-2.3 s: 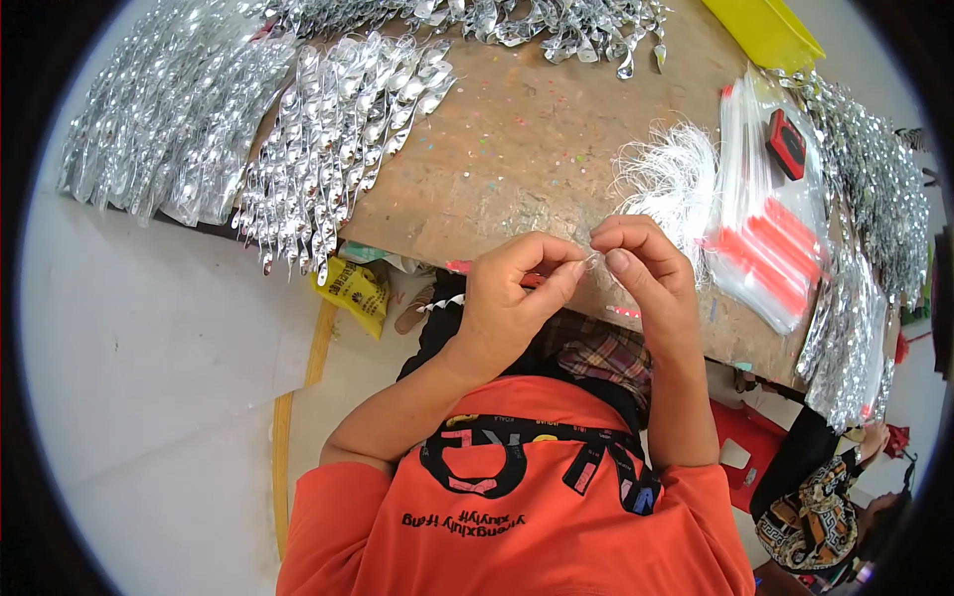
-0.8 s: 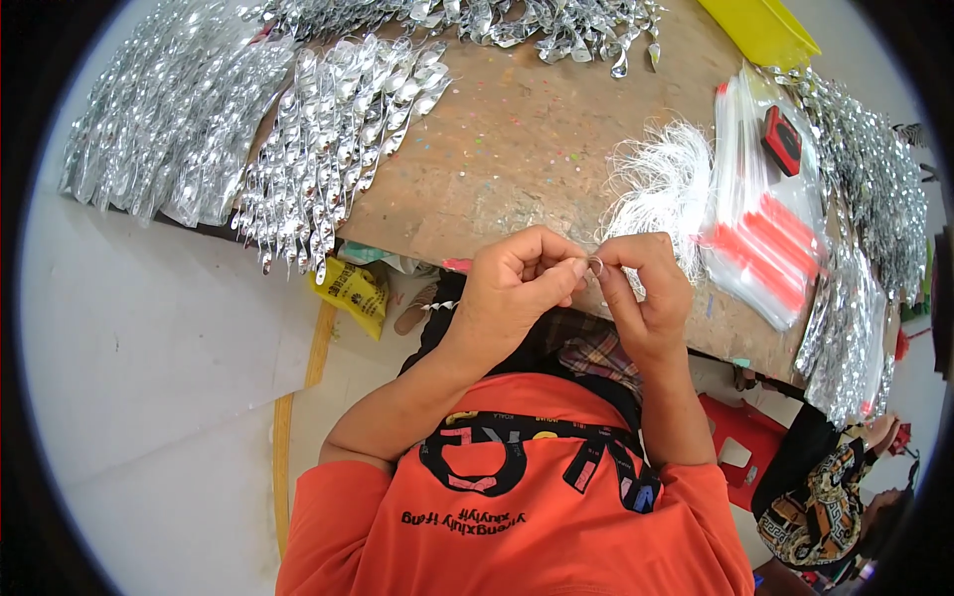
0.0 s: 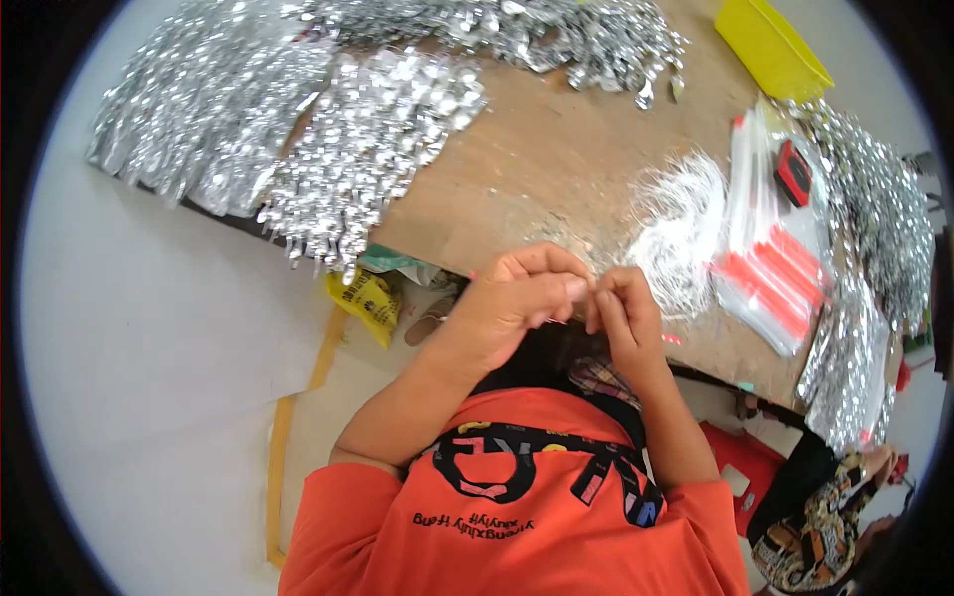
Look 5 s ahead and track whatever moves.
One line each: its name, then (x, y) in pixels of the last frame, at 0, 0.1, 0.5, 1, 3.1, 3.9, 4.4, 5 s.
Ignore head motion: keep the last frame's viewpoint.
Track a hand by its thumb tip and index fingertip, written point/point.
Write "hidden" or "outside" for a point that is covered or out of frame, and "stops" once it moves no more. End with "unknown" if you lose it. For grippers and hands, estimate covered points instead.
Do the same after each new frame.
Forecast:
silver twisted spiral rod: (514, 305) (515, 316) (516, 266) (409, 165) (439, 164) stops
left hand: (574, 283)/(582, 279) (581, 296)/(593, 287) (535, 276)/(538, 268) (427, 123)/(420, 102) unknown
right hand: (608, 288)/(606, 290) (632, 279)/(629, 281) (732, 231)/(726, 219) (711, 258)/(704, 250) (770, 573)/(770, 557) outside (826, 427)/(799, 338) (655, 291)/(644, 278)

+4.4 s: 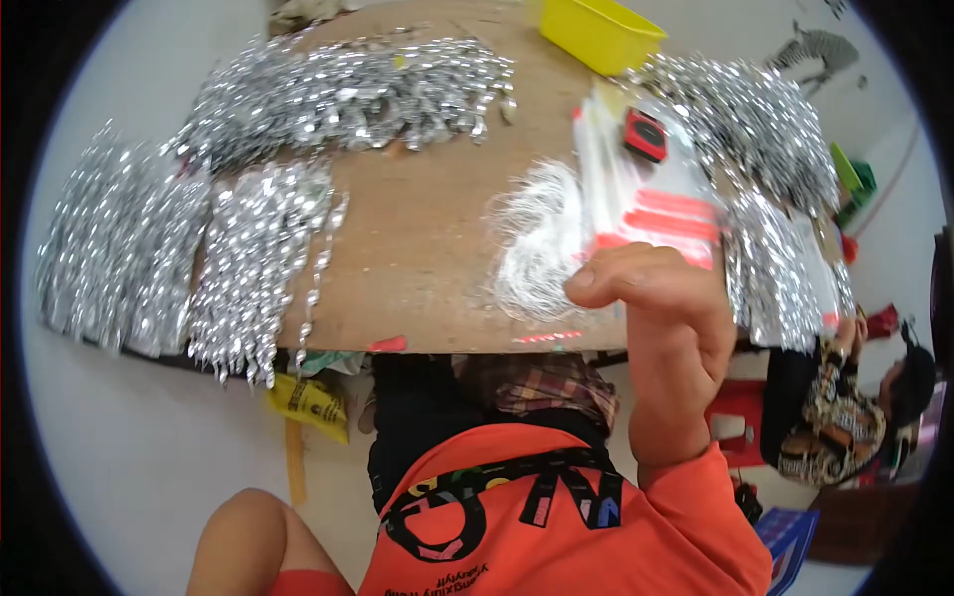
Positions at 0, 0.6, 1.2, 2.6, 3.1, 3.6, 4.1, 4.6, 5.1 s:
bunch of silver spiral rods: hidden (404, 89) (404, 89) (404, 89) (404, 89) (404, 89) (373, 91) (379, 67) (404, 115)
left hand: (267, 411)/(245, 399) (359, 290)/(355, 267) (384, 135)/(371, 114) (445, 149)/(444, 116) (469, 243)/(474, 218) (481, 248)/(487, 226) (495, 260)/(499, 233) (486, 250)/(492, 232) (468, 232)/(475, 219)
right hand: (681, 344)/(608, 282) (534, 301)/(522, 294) (517, 316)/(507, 308) (658, 300)/(617, 299) (454, 195)/(426, 139) (410, 102)/(377, 60) (400, 77)/(376, 68) (425, 64)/(411, 58) (488, 162)/(462, 139)

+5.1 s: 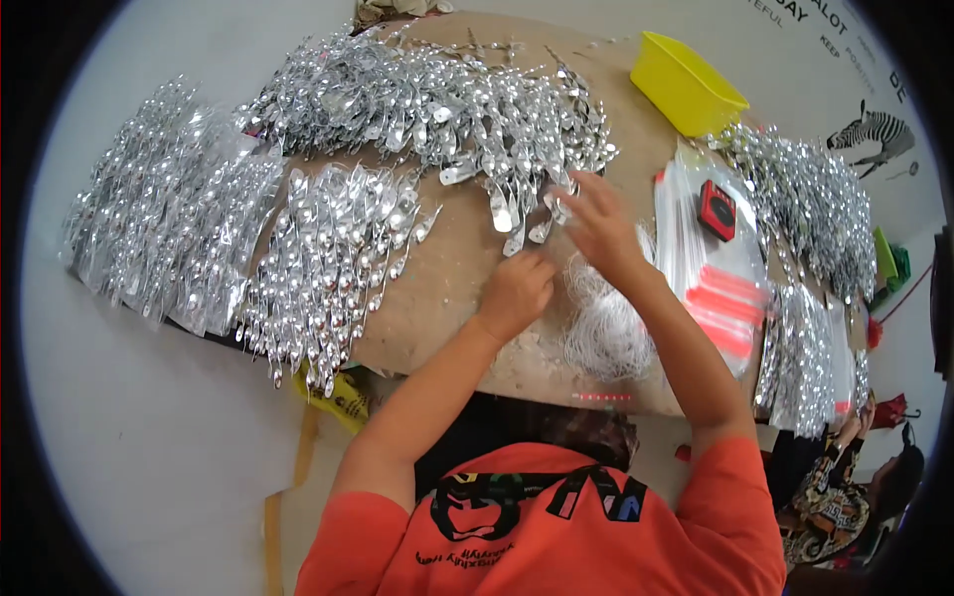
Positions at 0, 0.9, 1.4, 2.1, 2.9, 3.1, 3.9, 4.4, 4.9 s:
silver twisted spiral rod: hidden hidden (597, 149) (508, 136) (453, 303) (446, 335) (472, 381) (498, 359) (516, 348)
left hand: (545, 280)/(554, 269) (592, 219)/(608, 208) (587, 148)/(596, 144) (474, 116)/(465, 109) (364, 311)/(363, 283) (366, 306)/(367, 283) (491, 355)/(494, 336) (534, 342)/(532, 322) (559, 331)/(552, 331)
right hand: (577, 216)/(560, 191) (553, 429)/(548, 415) (518, 434)/(515, 419) (524, 419)/(518, 399) (544, 415)/(544, 396) (556, 437)/(558, 417) (555, 334)/(555, 328) (574, 318)/(579, 318) (588, 317)/(589, 317)

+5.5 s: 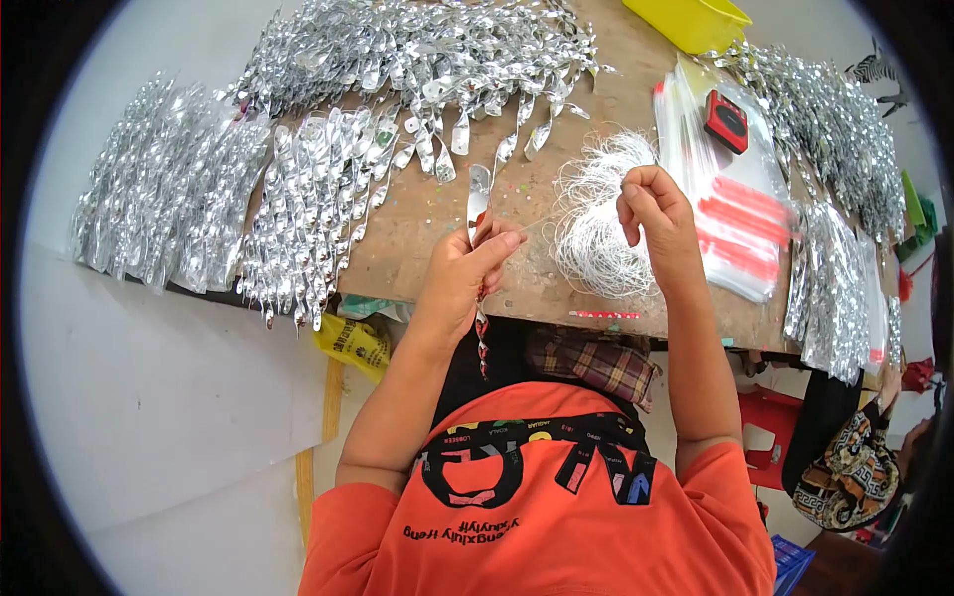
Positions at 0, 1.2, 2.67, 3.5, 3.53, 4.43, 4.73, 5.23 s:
silver twisted spiral rod: (480, 265) (536, 285) (544, 301) (547, 317) (547, 317) (551, 309) (481, 321) (462, 328)
thin white string: (604, 201) (612, 269) (606, 258) (595, 281) (594, 281) (613, 264) (607, 265) (588, 259)
left hand: (514, 237)/(517, 241) (564, 290)/(568, 275) (574, 312)/(570, 273) (564, 283)/(577, 262) (565, 284)/(578, 263) (601, 299)/(605, 259) (570, 300)/(591, 265) (522, 310)/(535, 273)
right hand: (629, 186)/(625, 189) (619, 277)/(619, 271) (618, 269)/(615, 236) (610, 281)/(605, 271) (610, 280)/(605, 270) (636, 248)/(629, 246) (639, 238)/(633, 244) (642, 229)/(638, 231)

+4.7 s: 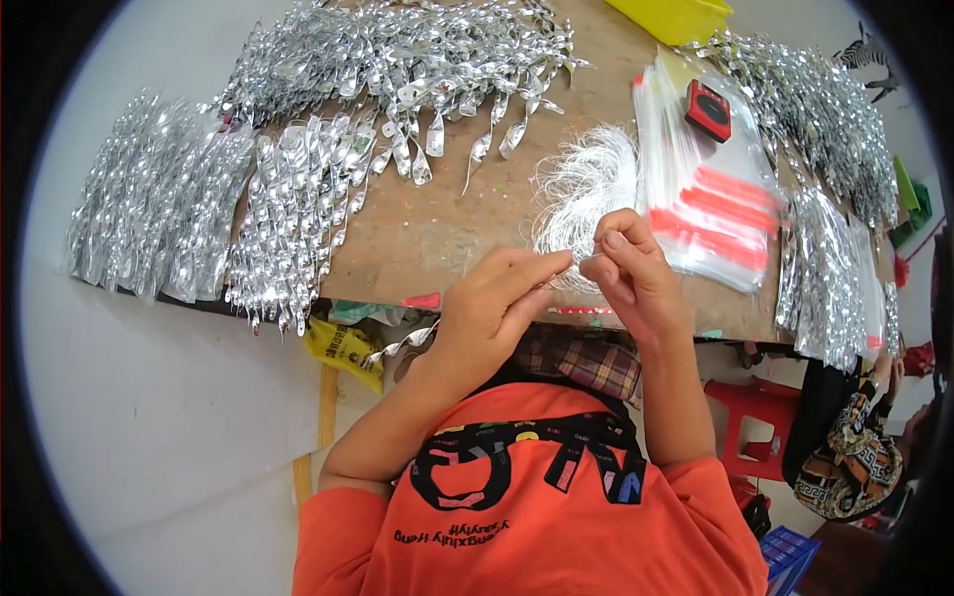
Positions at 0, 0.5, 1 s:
silver twisted spiral rod: (455, 320) (438, 328) (441, 344)
thin white string: (581, 259) (563, 254) (554, 272)
left hand: (545, 296)/(564, 260) (499, 308)/(510, 271) (494, 333)/(505, 296)

